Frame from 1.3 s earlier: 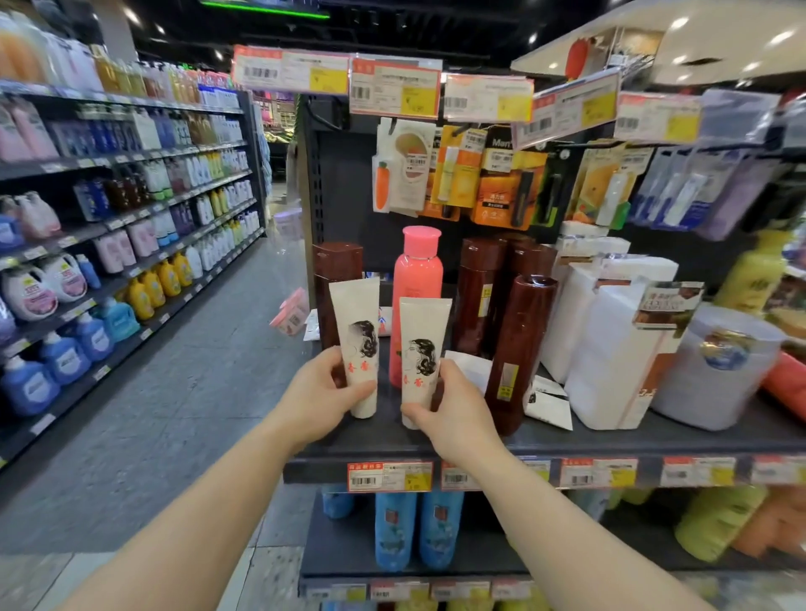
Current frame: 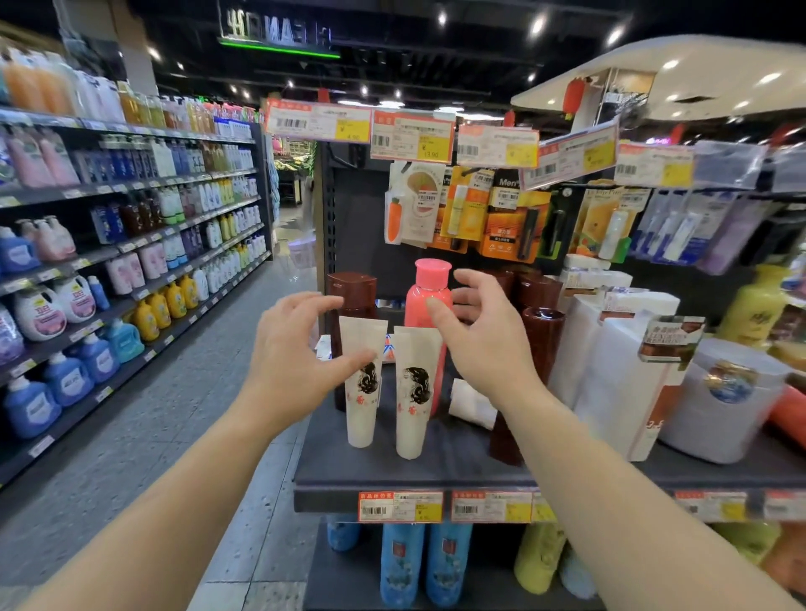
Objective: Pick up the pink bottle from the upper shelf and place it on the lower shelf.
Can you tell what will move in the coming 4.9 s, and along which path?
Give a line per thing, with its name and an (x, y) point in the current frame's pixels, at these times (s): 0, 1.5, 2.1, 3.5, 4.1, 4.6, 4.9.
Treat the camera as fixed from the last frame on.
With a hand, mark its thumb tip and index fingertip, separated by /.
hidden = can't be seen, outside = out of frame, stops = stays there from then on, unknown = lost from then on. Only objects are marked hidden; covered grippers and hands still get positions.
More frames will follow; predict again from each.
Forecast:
pink bottle: (428, 321) (488, 291) (682, 465) (744, 607) (642, 547) (636, 545) (629, 544)
left hand: (370, 352)/(344, 300) (417, 466)/(412, 455) (613, 593)/(537, 509) outside/(647, 566) outside outside/(577, 585) outside/(570, 575)
right hand: (427, 298)/(450, 269) (476, 237)/(495, 171) (730, 407)/(686, 306) outside/(735, 568) (637, 568)/(638, 533) (629, 567)/(631, 529) (624, 570)/(627, 545)

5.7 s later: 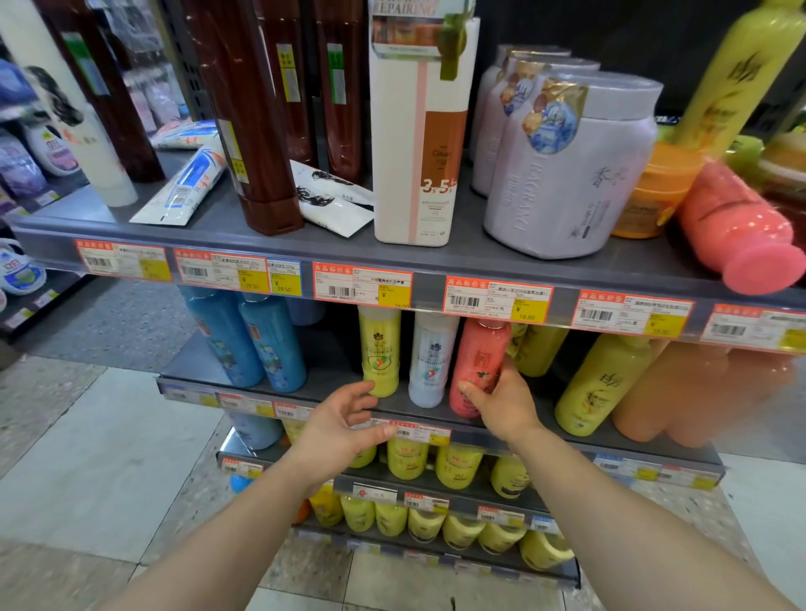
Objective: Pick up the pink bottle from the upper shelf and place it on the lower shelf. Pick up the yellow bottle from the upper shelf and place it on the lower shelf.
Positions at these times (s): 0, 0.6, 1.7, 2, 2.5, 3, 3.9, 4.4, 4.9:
pink bottle: (479, 364) (477, 365) (487, 363) (482, 364) (495, 367) (339, 378) (304, 341) stops
left hand: (395, 429)/(374, 380) (415, 431)/(396, 380) (494, 404)/(477, 349) (467, 387)/(447, 338) (452, 405)/(432, 356) (351, 429)/(329, 367) (239, 428)/(228, 374) (235, 386)/(218, 348) (235, 363)/(204, 329)
right hand: (459, 383)/(476, 359) (466, 394)/(506, 360) (505, 387)/(545, 353) (477, 353)/(499, 352) (479, 379)/(504, 355) (326, 406)/(351, 342) (294, 325)/(326, 323) (288, 327)/(320, 333) (275, 385)/(298, 355)

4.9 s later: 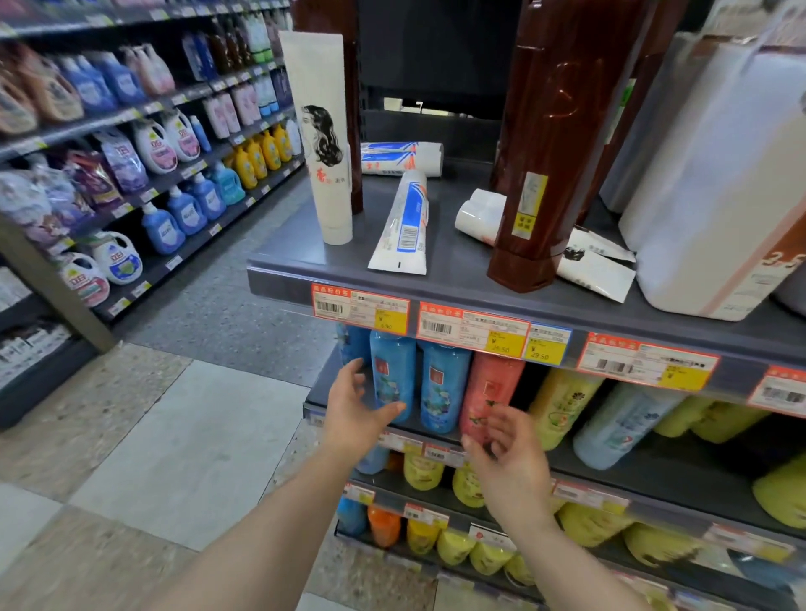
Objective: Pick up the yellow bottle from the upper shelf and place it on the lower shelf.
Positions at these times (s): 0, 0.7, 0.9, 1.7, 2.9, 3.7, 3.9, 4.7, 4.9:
pink bottle: (489, 393) (489, 393) (489, 393) (489, 393) (463, 390) (452, 383) stops
blue bottle: (393, 374) (346, 363) (343, 361) (336, 367) stops
blue bottle: (443, 387) (443, 387) (443, 387) (444, 377) (399, 372) (401, 379) stops
left hand: (402, 404)/(366, 362) (363, 392)/(347, 364) (356, 390)/(342, 361) (461, 419)/(437, 383) (425, 411)/(391, 370) (687, 510)/(615, 428) outside outside outside
right hand: (461, 438)/(488, 408) (412, 458)/(451, 399) (411, 458)/(450, 400) (466, 447)/(482, 423) (444, 432)/(482, 396) (699, 503)/(704, 439) outside outside outside

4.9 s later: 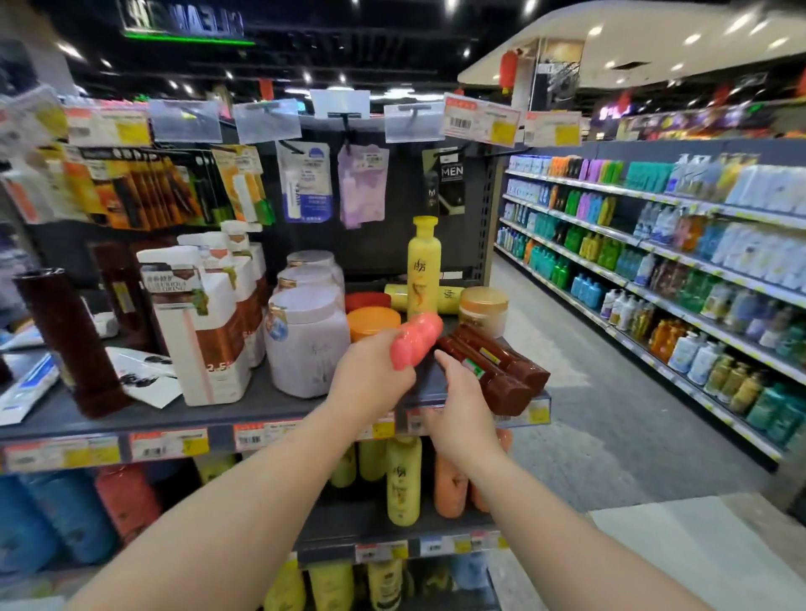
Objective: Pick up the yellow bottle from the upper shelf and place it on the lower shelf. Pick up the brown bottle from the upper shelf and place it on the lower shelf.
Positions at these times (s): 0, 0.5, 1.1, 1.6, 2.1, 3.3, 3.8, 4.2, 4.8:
pink bottle: (416, 340) (232, 326) (110, 562) (158, 500) (176, 499) (178, 504) (171, 503) stops
left hand: (404, 361)/(405, 327) (164, 287)/(178, 256) (85, 585)/(86, 527) (172, 524)/(149, 500) (188, 508)/(163, 494) (148, 543)/(128, 532) (145, 540)/(134, 528) (145, 545)/(134, 533) (143, 540)/(136, 534)
right hand: (423, 403)/(433, 348) (252, 406)/(258, 331) outside/(123, 581) (183, 545)/(193, 514) (239, 546)/(257, 518) (163, 563)/(168, 533) (154, 566)/(172, 523) (185, 564)/(216, 533) (253, 524)/(291, 495)

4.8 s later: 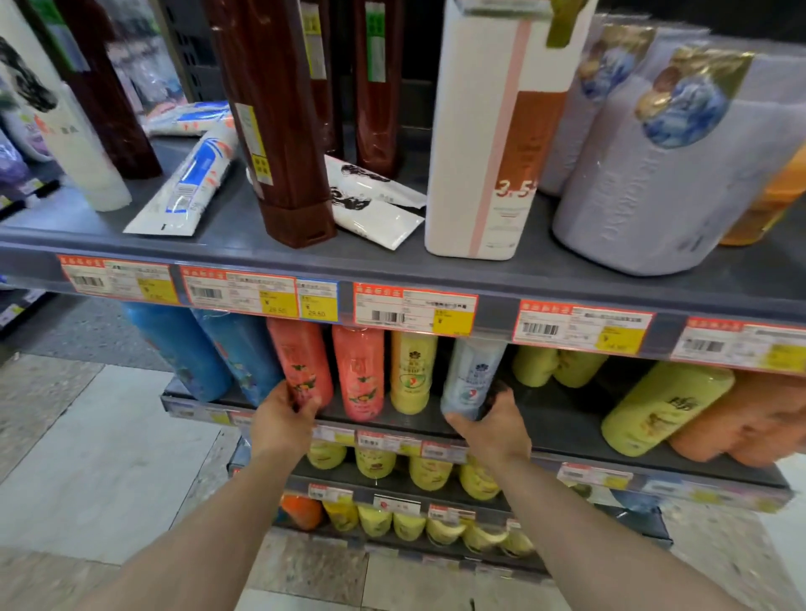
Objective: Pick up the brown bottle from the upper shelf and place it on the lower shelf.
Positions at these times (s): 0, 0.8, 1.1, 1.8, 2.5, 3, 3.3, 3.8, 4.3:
pale blue bottle with clear cap: (471, 377) (487, 385) stops
left hand: (317, 396)/(307, 388) (439, 399)/(416, 385) (437, 384)/(401, 381) (444, 399)/(416, 392) (436, 418)/(401, 391) (428, 416)/(407, 396) (431, 422)/(407, 397) (384, 437)/(362, 390) (592, 416)/(579, 351)
right hand: (445, 412)/(483, 387) (465, 424)/(486, 401) (465, 425)/(487, 402) (462, 422)/(486, 396) (456, 426)/(486, 394) (448, 448)/(489, 390) (448, 452)/(497, 398) (396, 447)/(425, 409) (595, 386)/(607, 347)

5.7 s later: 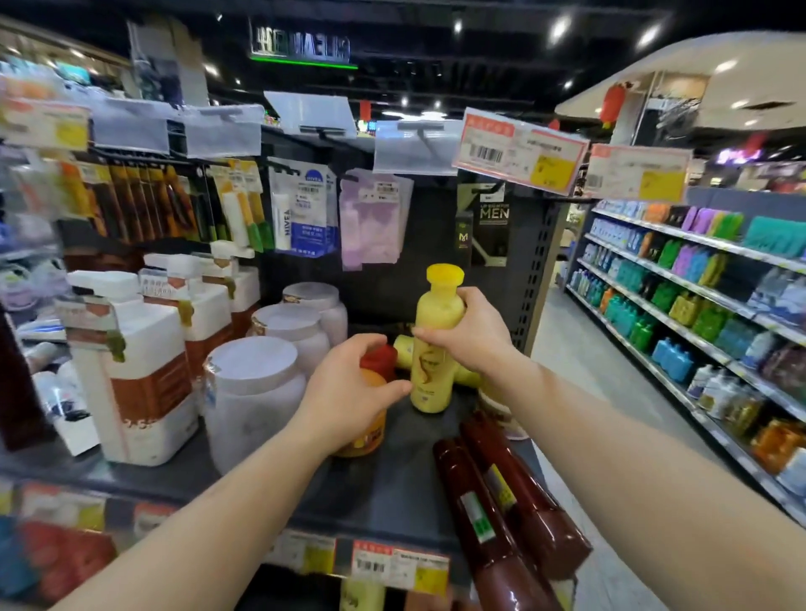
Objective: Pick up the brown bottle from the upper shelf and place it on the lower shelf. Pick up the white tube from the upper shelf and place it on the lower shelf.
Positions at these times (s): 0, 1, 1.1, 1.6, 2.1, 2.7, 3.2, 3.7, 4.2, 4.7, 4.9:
yellow bottle with yellow cap: (436, 340) outside outside (298, 590) (286, 595) outside hidden hidden hidden hidden hidden
yellow bottle with yellow cap: (458, 368) (458, 368) (458, 368) (458, 368) (458, 368) (458, 368) (458, 368) (464, 360) (464, 360) (469, 350) (479, 330)
left hand: (411, 381)/(385, 331) outside outside outside/(300, 569) outside/(274, 564) (251, 514)/(269, 453) (450, 380)/(439, 349) (446, 382)/(457, 336) (445, 371)/(457, 337) (452, 368)/(455, 334) (454, 348)/(462, 306)
right hand: (412, 327)/(447, 292) outside/(196, 609) outside/(235, 583) outside/(295, 558) outside/(320, 581) (255, 531)/(279, 458) (484, 373)/(471, 334) (465, 365)/(459, 330) (464, 364)/(461, 332) (468, 362)/(476, 311) (478, 346)/(494, 284)

